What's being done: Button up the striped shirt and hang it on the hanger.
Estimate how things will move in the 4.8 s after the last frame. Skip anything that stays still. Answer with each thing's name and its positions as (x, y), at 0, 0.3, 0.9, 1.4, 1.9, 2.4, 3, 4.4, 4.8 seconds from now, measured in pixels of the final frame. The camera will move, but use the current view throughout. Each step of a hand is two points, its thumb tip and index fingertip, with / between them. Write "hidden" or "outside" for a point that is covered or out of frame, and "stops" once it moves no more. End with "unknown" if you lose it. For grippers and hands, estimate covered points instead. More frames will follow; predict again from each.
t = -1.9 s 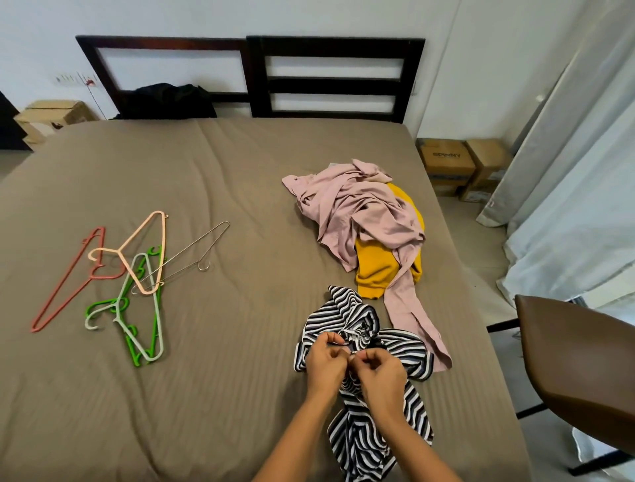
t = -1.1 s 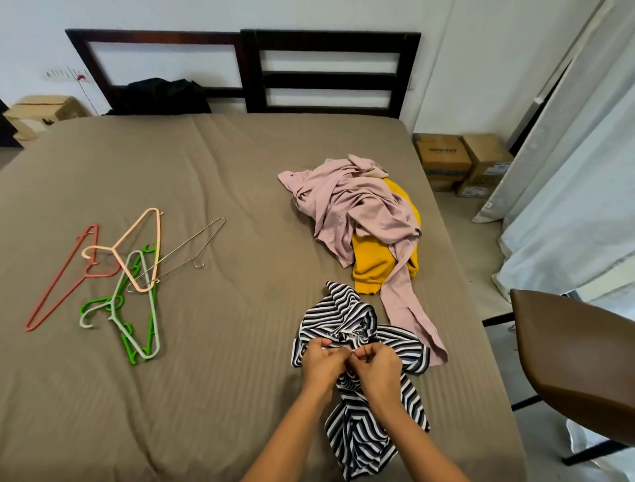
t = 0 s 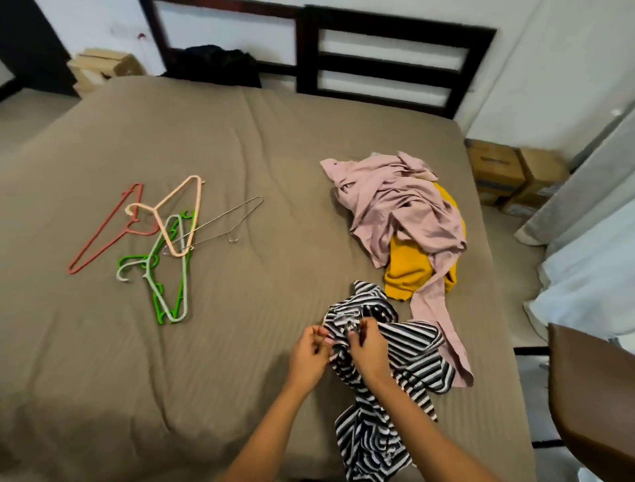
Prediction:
black and white striped shirt: (385, 378) (364, 318) (364, 318) (364, 318) (364, 318) (382, 377) (382, 385) (385, 372) (376, 374)
pale green plastic hanger: (162, 268) (162, 268) (155, 269) (182, 248) (284, 255) (420, 300) (443, 336) (441, 335) (429, 344)
left hand: (334, 342)/(329, 341) (260, 382)/(254, 382) (191, 374)/(183, 367) (192, 311)/(194, 317) (287, 271)/(298, 271) (355, 315)/(343, 305) (368, 317)/(359, 311) (397, 291)/(407, 288) (381, 302)/(388, 299)
right hand: (351, 329)/(357, 326) (267, 345)/(269, 315) (173, 315)/(168, 310) (226, 308)/(217, 298) (328, 320)/(321, 304) (451, 322)/(443, 309) (484, 366)/(471, 352) (462, 339)/(442, 330) (406, 344)/(392, 347)

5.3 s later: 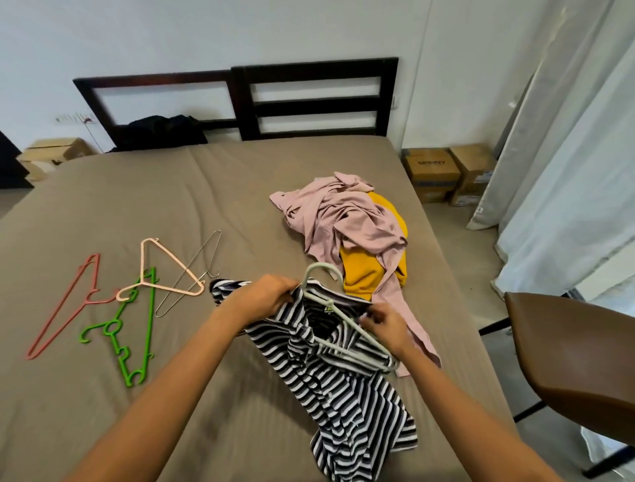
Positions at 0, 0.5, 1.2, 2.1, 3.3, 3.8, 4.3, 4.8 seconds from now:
black and white striped shirt: (327, 373) (320, 346) (317, 340) (343, 216) (508, 86) (493, 103) (520, 123) (520, 132)
pale green plastic hanger: (337, 323) (335, 268) (331, 249) (327, 53) outside outside outside outside
left hand: (289, 295)/(295, 293) (288, 260)/(293, 257) (285, 253)/(290, 253) (282, 82)/(288, 74) outside outside outside outside
right hand: (367, 321)/(368, 322) (419, 290)/(411, 279) (413, 281)/(402, 268) (463, 26)/(459, 29) outside outside outside outside

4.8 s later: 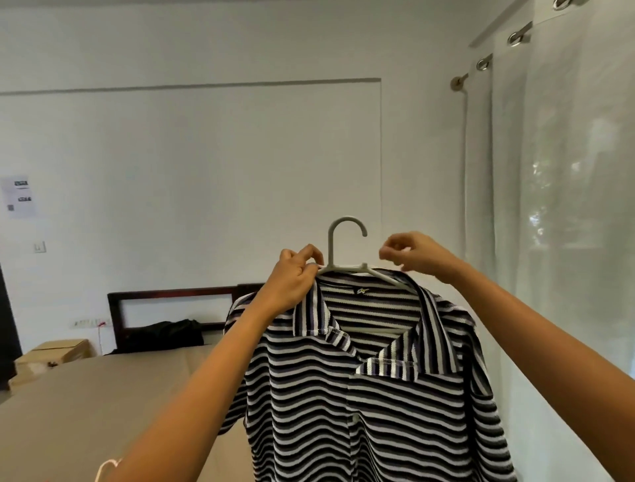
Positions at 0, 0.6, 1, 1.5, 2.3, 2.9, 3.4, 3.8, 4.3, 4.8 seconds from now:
black and white striped shirt: (362, 390) (353, 379) (372, 384) (355, 361) (358, 343) (340, 343) (339, 336) (353, 327) (347, 325) (350, 330)
pale green plastic hanger: (346, 269) (340, 261) (344, 256) (333, 228) (345, 202) (336, 193) (329, 176) (333, 174) (344, 173) (333, 190)
left hand: (315, 260)/(324, 259) (308, 246)/(306, 254) (319, 276)/(327, 265) (306, 247)/(309, 234) (295, 229)/(312, 213) (282, 210)/(286, 214) (276, 196)/(283, 193) (274, 198)/(288, 195) (289, 195)/(300, 186) (270, 215)/(275, 215)
right hand: (379, 252)/(380, 259) (382, 245)/(385, 250) (389, 248)/(387, 252) (414, 241)/(409, 239) (432, 216)/(424, 215) (406, 206)/(408, 207) (416, 215)/(414, 214) (426, 184)/(432, 176) (432, 196)/(420, 191) (430, 198)/(421, 194)

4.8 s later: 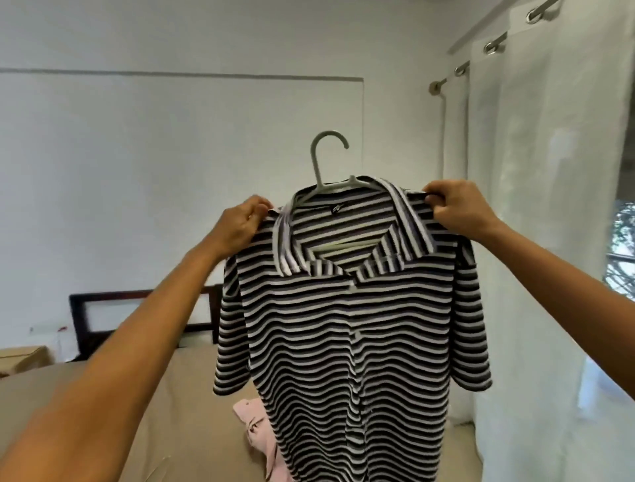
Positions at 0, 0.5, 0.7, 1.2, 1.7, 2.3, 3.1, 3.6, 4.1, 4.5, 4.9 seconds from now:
black and white striped shirt: (352, 328) (482, 318) outside hidden hidden hidden hidden hidden hidden hidden hidden
pale green plastic hanger: (334, 186) (589, 145) outside hidden hidden hidden hidden hidden hidden hidden hidden
left hand: (269, 210)/(273, 210) (427, 199)/(424, 177) outside unknown
right hand: (431, 196)/(421, 191) outside unknown

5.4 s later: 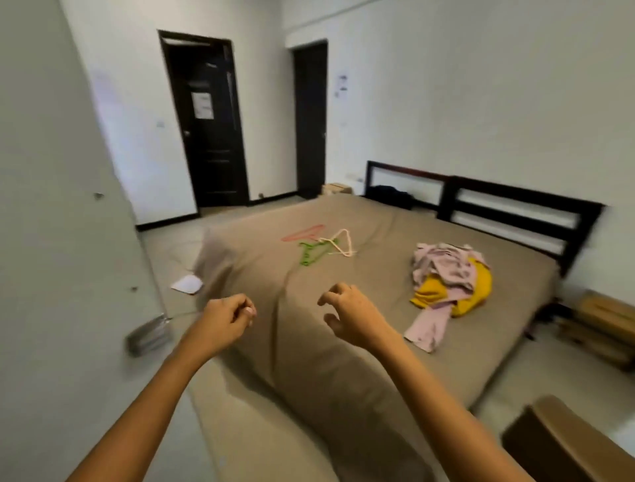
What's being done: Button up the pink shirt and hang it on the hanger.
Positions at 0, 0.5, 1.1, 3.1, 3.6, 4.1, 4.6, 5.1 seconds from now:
pink long-sleeved shirt: (444, 273) (444, 273) (444, 273) (386, 295) (381, 307) (375, 318) (384, 290) (419, 276)
left hand: (248, 311)/(253, 319) (359, 287)/(356, 288) (375, 256)/(373, 257) unknown
right hand: (324, 313)/(318, 299) (419, 306)/(418, 301) (423, 291)/(426, 289) (378, 250)/(377, 250) unknown

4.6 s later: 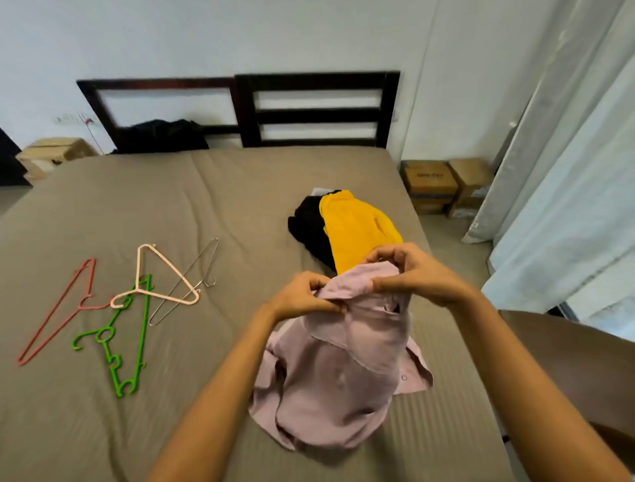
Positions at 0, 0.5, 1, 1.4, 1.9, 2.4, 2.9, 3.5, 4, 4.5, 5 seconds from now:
pink long-sleeved shirt: (337, 363) (396, 330) (378, 324) (364, 322) (392, 279) (397, 339) (347, 359) (353, 313) (353, 321) (354, 324) (348, 326)
left hand: (343, 313)/(344, 301) (371, 250)/(338, 285) (392, 182)/(344, 102) (318, 117)/(337, 118) (208, 114)/(218, 125) (218, 203)/(220, 212) (271, 278)/(275, 290) (309, 338)/(291, 334) (354, 389)/(345, 393) (343, 414)/(338, 415) (312, 410)/(305, 426)
right hand: (368, 288)/(360, 273) (464, 132)/(448, 129) (371, 133)/(359, 133) (382, 187)/(387, 151) (628, 133)/outside (521, 193)/(493, 170) (400, 295)/(402, 295) (362, 335)/(375, 334) (364, 400)/(362, 399) (344, 435)/(332, 430) (332, 426)/(329, 421)

